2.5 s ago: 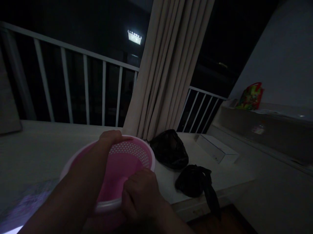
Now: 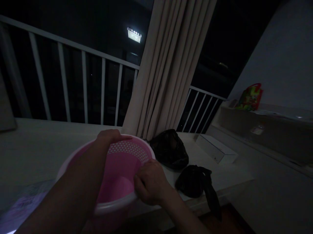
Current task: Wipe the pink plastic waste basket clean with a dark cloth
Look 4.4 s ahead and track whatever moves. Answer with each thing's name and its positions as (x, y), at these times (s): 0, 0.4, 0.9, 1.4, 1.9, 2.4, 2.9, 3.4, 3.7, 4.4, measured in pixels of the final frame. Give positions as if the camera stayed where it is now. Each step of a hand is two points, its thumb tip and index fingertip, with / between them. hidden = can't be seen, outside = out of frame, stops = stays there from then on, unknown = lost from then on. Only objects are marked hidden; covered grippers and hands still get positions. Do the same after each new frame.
dark cloth: hidden hidden hidden hidden hidden hidden (127, 193) (128, 191) (125, 192) (119, 194)
right hand: (135, 180)/(140, 187) (103, 202)/(114, 204) (106, 196)/(115, 197) (118, 192)/(123, 194) (111, 194)/(117, 196) (116, 193)/(118, 197) (117, 193)/(120, 197) (119, 191)/(122, 196) (97, 201)/(103, 202) (111, 190)/(118, 193)

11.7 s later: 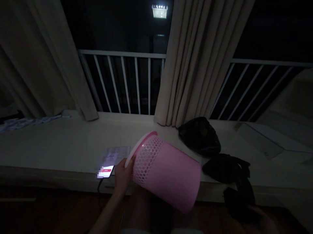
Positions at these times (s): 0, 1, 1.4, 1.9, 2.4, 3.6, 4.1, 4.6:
pink plastic waste basket: (165, 171) (162, 161) (163, 161) (161, 161) (161, 160) (157, 157) (157, 156) (159, 157)
dark cloth: (239, 204) (166, 145) (168, 148) (165, 141) (163, 142) (164, 142) stops
left hand: (135, 156)/(133, 167) (150, 135)/(143, 131) (156, 129)/(149, 131) (157, 128)/(151, 128) (158, 126)/(150, 129) (158, 125)/(149, 128) stops
right hand: (241, 200)/(240, 193) (168, 150)/(163, 145) (167, 145)/(167, 146) (165, 136)/(165, 137) (162, 140)/(162, 139) (161, 136)/(162, 134) (162, 135)/(164, 136) (162, 135)/(163, 138)

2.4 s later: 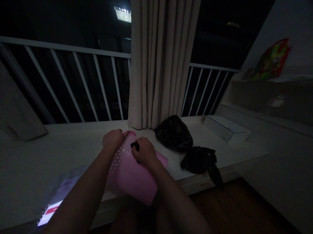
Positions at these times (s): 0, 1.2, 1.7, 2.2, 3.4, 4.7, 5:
right hand: (134, 147)/(134, 146) (133, 142)/(135, 140) (134, 140)/(137, 142) (135, 141)/(137, 144) (137, 143)/(134, 144) (138, 142)/(136, 140) (137, 140)/(138, 140)

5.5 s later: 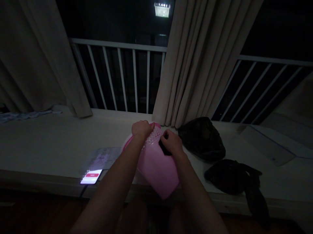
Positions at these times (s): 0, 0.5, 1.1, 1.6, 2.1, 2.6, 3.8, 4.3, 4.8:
right hand: (163, 136)/(163, 137) (162, 136)/(163, 138) (162, 136)/(162, 138) (163, 137)/(163, 138) (162, 137)/(162, 139) (173, 129)/(171, 130) (160, 128)/(159, 131) (168, 126)/(165, 127) (167, 127)/(163, 128)

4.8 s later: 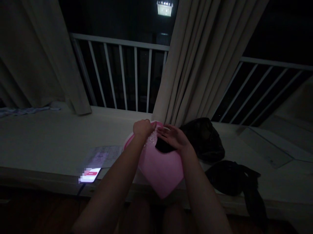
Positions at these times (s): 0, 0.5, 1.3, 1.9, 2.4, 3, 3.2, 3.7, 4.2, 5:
left hand: (156, 122)/(147, 125) (155, 123)/(146, 125) (153, 124)/(144, 127) (153, 124)/(144, 127) (153, 124)/(144, 127) (152, 124)/(143, 127) (151, 124)/(142, 127) (149, 125)/(141, 129) stops
right hand: (168, 127)/(164, 128) (167, 127)/(161, 129) (161, 133)/(163, 134) (164, 136)/(164, 140) (165, 136)/(165, 140) (163, 138)/(163, 141) (162, 139)/(162, 141) (164, 137)/(165, 139) (161, 140)/(162, 139) (163, 143)/(163, 140)

